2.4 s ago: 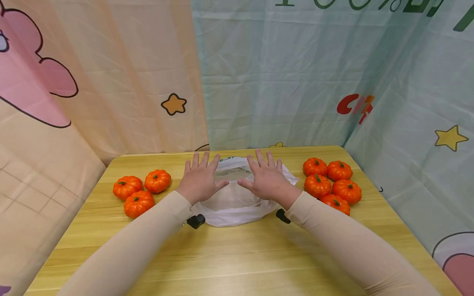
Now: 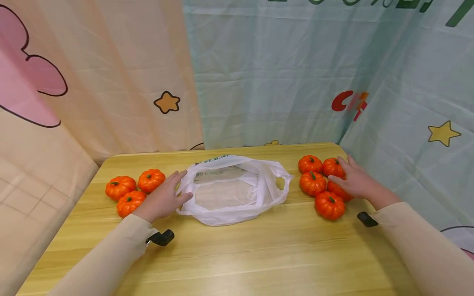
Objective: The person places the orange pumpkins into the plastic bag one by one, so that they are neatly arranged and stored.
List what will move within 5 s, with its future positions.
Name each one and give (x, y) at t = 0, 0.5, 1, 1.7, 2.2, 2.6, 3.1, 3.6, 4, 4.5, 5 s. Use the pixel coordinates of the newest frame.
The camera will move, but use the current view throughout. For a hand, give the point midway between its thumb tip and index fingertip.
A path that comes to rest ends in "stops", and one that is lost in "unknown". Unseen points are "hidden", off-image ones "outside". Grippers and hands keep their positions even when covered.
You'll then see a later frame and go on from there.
small orange pumpkin: (340, 189) (340, 189) (340, 189) (341, 187) (342, 176) (329, 167) (289, 163) (247, 173) (222, 181) (212, 185) (209, 184)
right hand: (334, 168) (340, 179) (342, 184) (342, 183) (343, 172) (330, 162) (289, 160) (244, 171) (218, 178) (208, 182) (209, 182)

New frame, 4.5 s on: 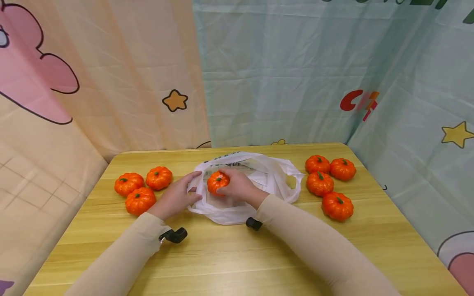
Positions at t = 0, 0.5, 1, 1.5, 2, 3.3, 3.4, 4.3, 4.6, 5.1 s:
right hand: (215, 181) (215, 181) (217, 179) (216, 180) (221, 180) (321, 173) (325, 178) (338, 206) stops

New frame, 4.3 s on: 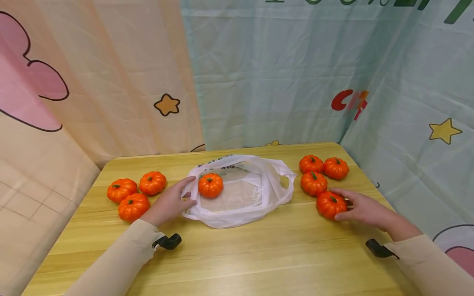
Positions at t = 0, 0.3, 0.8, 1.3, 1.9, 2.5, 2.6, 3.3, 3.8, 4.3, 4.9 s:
small orange pumpkin: (331, 205) (331, 205) (331, 205) (331, 205) (327, 199) (318, 187) (316, 185) (291, 177) (262, 174) (243, 172) (237, 177)
right hand: (331, 204) (332, 206) (331, 206) (331, 205) (327, 198) (317, 186) (316, 186) (291, 178) (261, 174) (241, 172) (235, 176)

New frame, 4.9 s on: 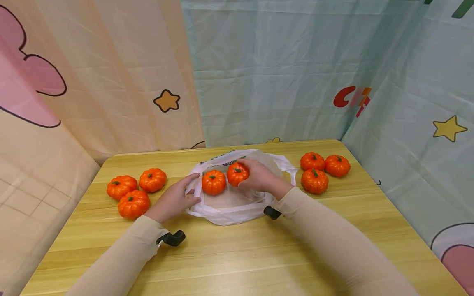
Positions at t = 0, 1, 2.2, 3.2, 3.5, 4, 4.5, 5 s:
right hand: (236, 173) (235, 176) (235, 177) (241, 169) (265, 156) (308, 160) (314, 175) (314, 181)

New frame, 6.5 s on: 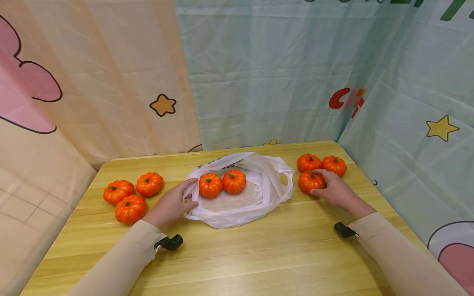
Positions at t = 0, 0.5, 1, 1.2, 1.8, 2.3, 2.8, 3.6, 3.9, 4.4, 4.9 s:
small orange pumpkin: (312, 182) (312, 182) (313, 181) (315, 177) (311, 163) (288, 155) (254, 167) (256, 174) (256, 176) stops
right hand: (312, 182) (312, 182) (312, 180) (314, 177) (312, 162) (289, 156) (253, 168) (256, 174) stops

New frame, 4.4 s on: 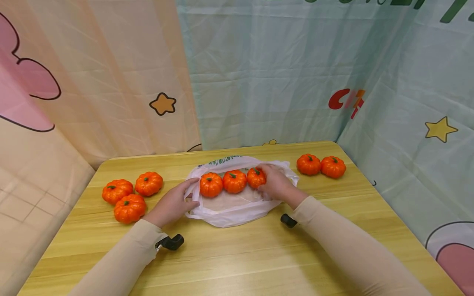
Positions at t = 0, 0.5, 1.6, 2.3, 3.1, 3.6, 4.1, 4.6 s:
right hand: (256, 178) (257, 177) (287, 152) (328, 150) (337, 163) stops

